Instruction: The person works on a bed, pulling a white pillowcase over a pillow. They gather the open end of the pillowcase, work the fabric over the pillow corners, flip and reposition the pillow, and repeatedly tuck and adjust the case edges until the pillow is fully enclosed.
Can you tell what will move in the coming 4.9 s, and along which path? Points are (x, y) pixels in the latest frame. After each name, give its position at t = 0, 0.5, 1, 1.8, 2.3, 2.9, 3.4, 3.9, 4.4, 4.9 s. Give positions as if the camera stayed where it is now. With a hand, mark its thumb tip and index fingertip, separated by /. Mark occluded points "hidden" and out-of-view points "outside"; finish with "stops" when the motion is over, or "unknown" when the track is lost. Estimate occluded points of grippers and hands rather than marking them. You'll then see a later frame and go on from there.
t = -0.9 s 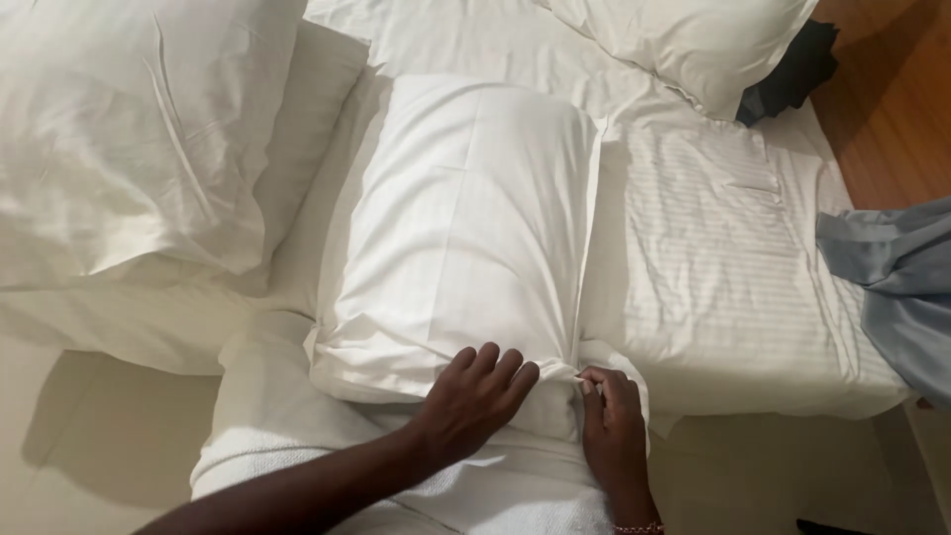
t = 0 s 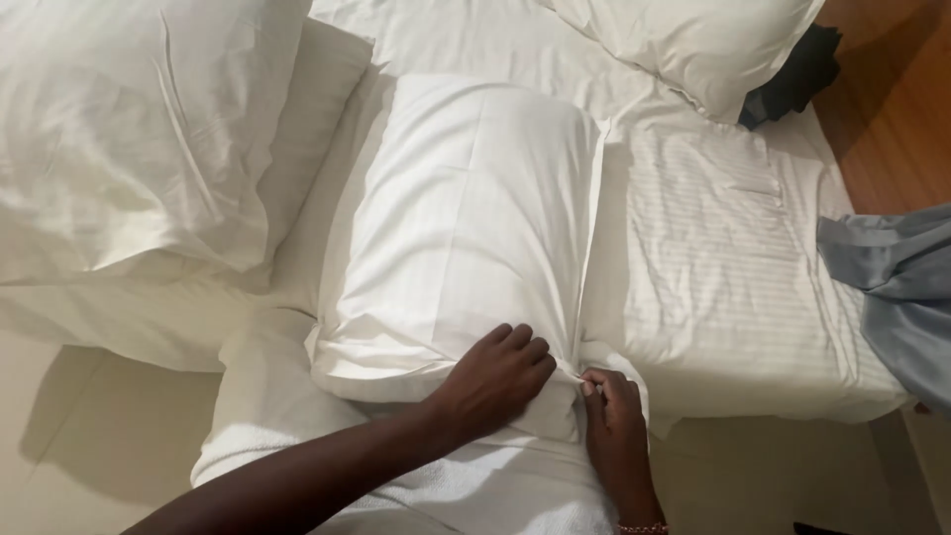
left hand: (531, 382)/(529, 374) (536, 380)/(535, 370) (533, 376)/(539, 361) (501, 372)/(497, 368) (506, 373)/(505, 364) (441, 369)/(450, 352) (439, 346)/(457, 326) (487, 380)/(478, 363) (471, 368)/(481, 353) (475, 366)/(477, 355)
right hand: (585, 383)/(584, 379) (575, 381)/(574, 376) (565, 380)/(561, 369) (564, 373)/(562, 374) (536, 377)/(531, 368) (537, 367)/(534, 367) (538, 365)/(536, 366) (541, 365)/(539, 363) (535, 365)/(534, 362) (507, 366)/(505, 350)

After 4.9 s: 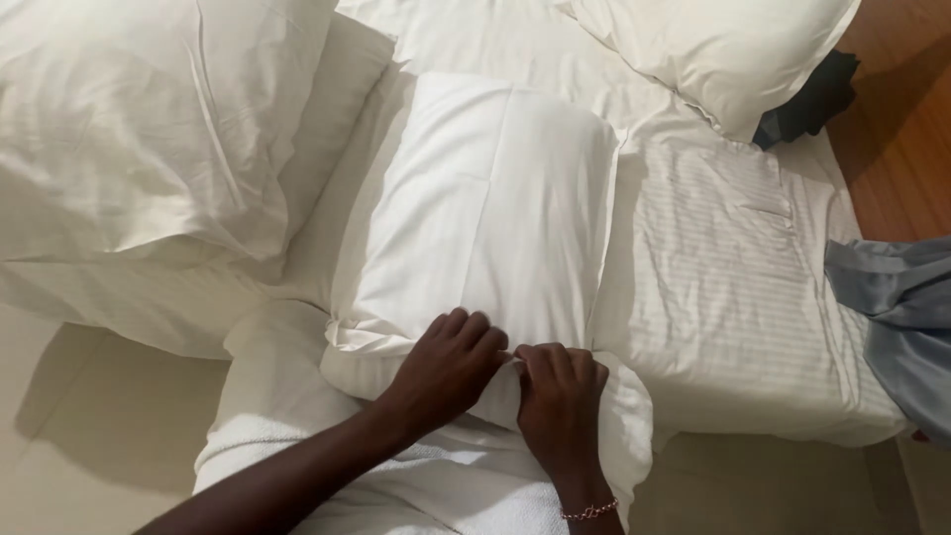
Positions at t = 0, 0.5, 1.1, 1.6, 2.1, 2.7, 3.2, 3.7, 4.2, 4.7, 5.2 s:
left hand: (488, 366)/(491, 356) (435, 361)/(442, 341) (453, 366)/(458, 347) (451, 352)/(457, 340) (466, 353)/(472, 342) (466, 363)/(459, 354) (423, 346)/(427, 334) (435, 346)/(447, 335) (453, 358)/(466, 341) (458, 343)/(462, 337) (415, 347)/(416, 331)
right hand: (521, 368)/(520, 352) (526, 362)/(523, 352) (527, 362)/(524, 352) (529, 360)/(525, 352) (524, 352)/(523, 347) (497, 352)/(495, 345) (498, 353)/(495, 345) (497, 352)/(493, 348) (497, 352)/(494, 350) (479, 347)/(484, 339) (482, 343)/(484, 339)

